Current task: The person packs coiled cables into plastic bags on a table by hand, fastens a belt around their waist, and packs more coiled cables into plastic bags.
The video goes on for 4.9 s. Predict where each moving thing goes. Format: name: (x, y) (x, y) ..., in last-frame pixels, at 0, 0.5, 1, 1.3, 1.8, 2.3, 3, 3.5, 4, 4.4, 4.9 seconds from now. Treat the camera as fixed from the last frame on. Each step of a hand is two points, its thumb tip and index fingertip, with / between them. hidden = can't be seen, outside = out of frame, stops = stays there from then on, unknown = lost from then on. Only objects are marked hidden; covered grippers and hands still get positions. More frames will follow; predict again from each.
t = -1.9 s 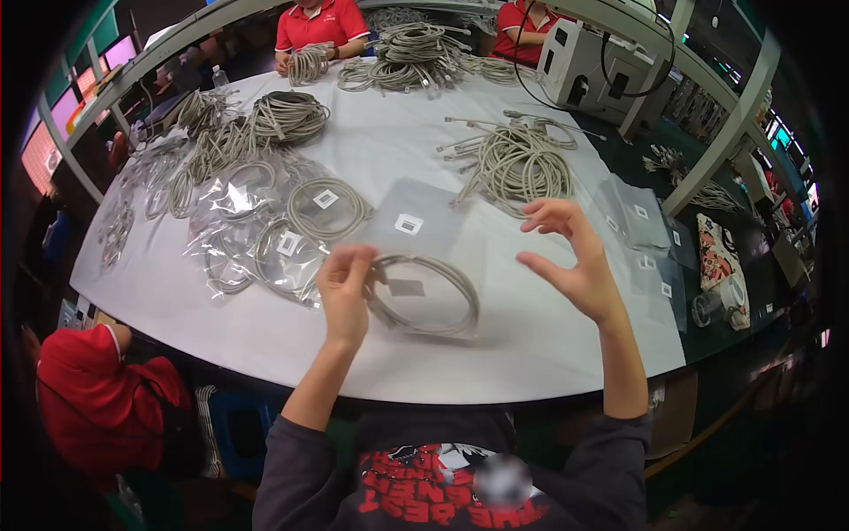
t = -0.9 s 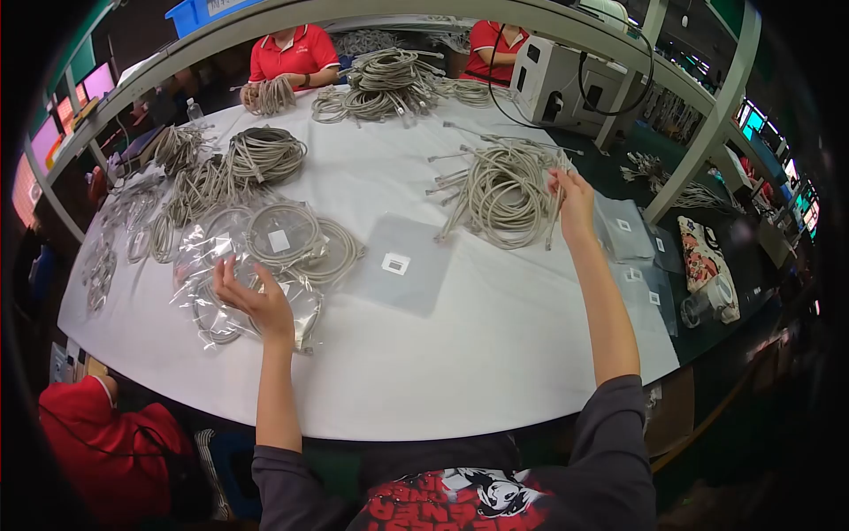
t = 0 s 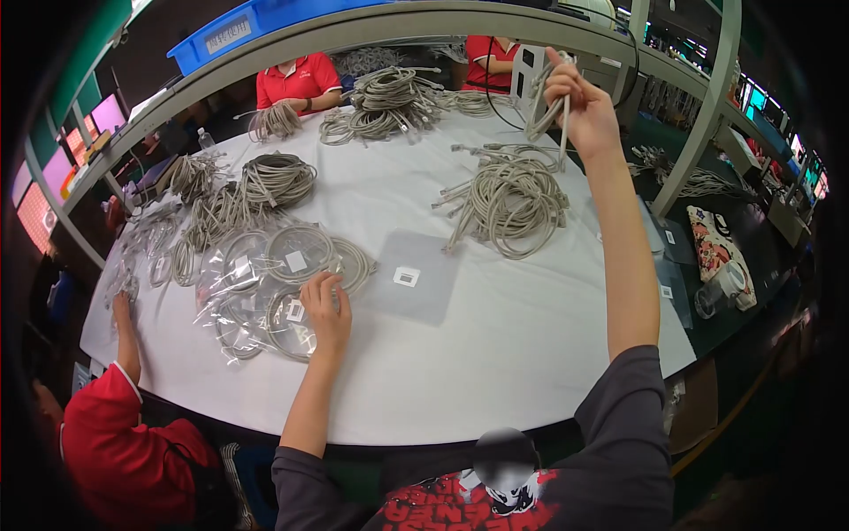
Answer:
coiled grey cable: (548, 101) (430, 336) (408, 339) (446, 367) (453, 409) (446, 414) (438, 396) (429, 391) (430, 388) (483, 380) (512, 380)
clear plastic bag with label: (410, 276) (410, 276) (410, 276) (410, 276) (410, 276) (410, 276) (410, 276) (410, 276) (410, 276) (410, 276) (420, 299)
left hand: (338, 287)/(338, 276) (349, 301)/(382, 291) (364, 341)/(380, 331) (395, 352)/(417, 351) (410, 406)/(420, 407) (410, 408)/(413, 405) (418, 395)/(435, 382) (428, 377)/(449, 368) (420, 384)/(438, 360) (446, 378)/(443, 354) (427, 339)/(416, 327)
right hand: (576, 73)/(551, 53) (473, 390)/(436, 379) (496, 374)/(485, 363) (511, 347)/(481, 354) (498, 403)/(493, 410) (493, 402)/(487, 405) (466, 392)/(470, 409) (449, 405)/(456, 408) (435, 440)/(440, 424) (477, 426)/(478, 417) (507, 425)/(509, 418)

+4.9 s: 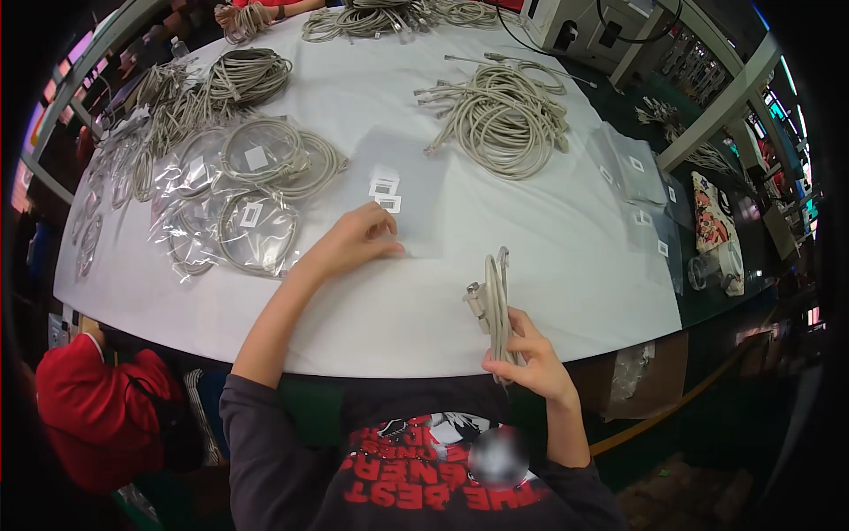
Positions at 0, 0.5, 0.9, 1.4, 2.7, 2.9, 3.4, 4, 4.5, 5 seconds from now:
coiled grey cable: (497, 313) (497, 305) (497, 297) (437, 306) (405, 261) (400, 241) (404, 256) (427, 269) (428, 286) (436, 268)
clear plastic bag with label: (395, 204) (393, 206) (403, 217) (416, 224) (381, 236) (391, 238) (401, 254) (428, 275) (428, 294) (436, 272)
left hand: (399, 252)/(387, 236) (391, 241)/(388, 233) (394, 251)/(405, 244) (396, 266)/(420, 238) (380, 294)/(414, 238) (389, 301)/(427, 245) (319, 297)/(359, 266) (387, 246)/(388, 237) (411, 274)/(414, 268) (390, 236)/(392, 229)
right hand: (488, 368)/(490, 359) (489, 356)/(496, 346) (496, 338)/(504, 326) (464, 352)/(465, 338) (425, 313)/(425, 286) (419, 292)/(427, 261) (462, 276)/(469, 250) (469, 250)/(462, 239) (455, 279)/(453, 268) (489, 234)/(477, 232)

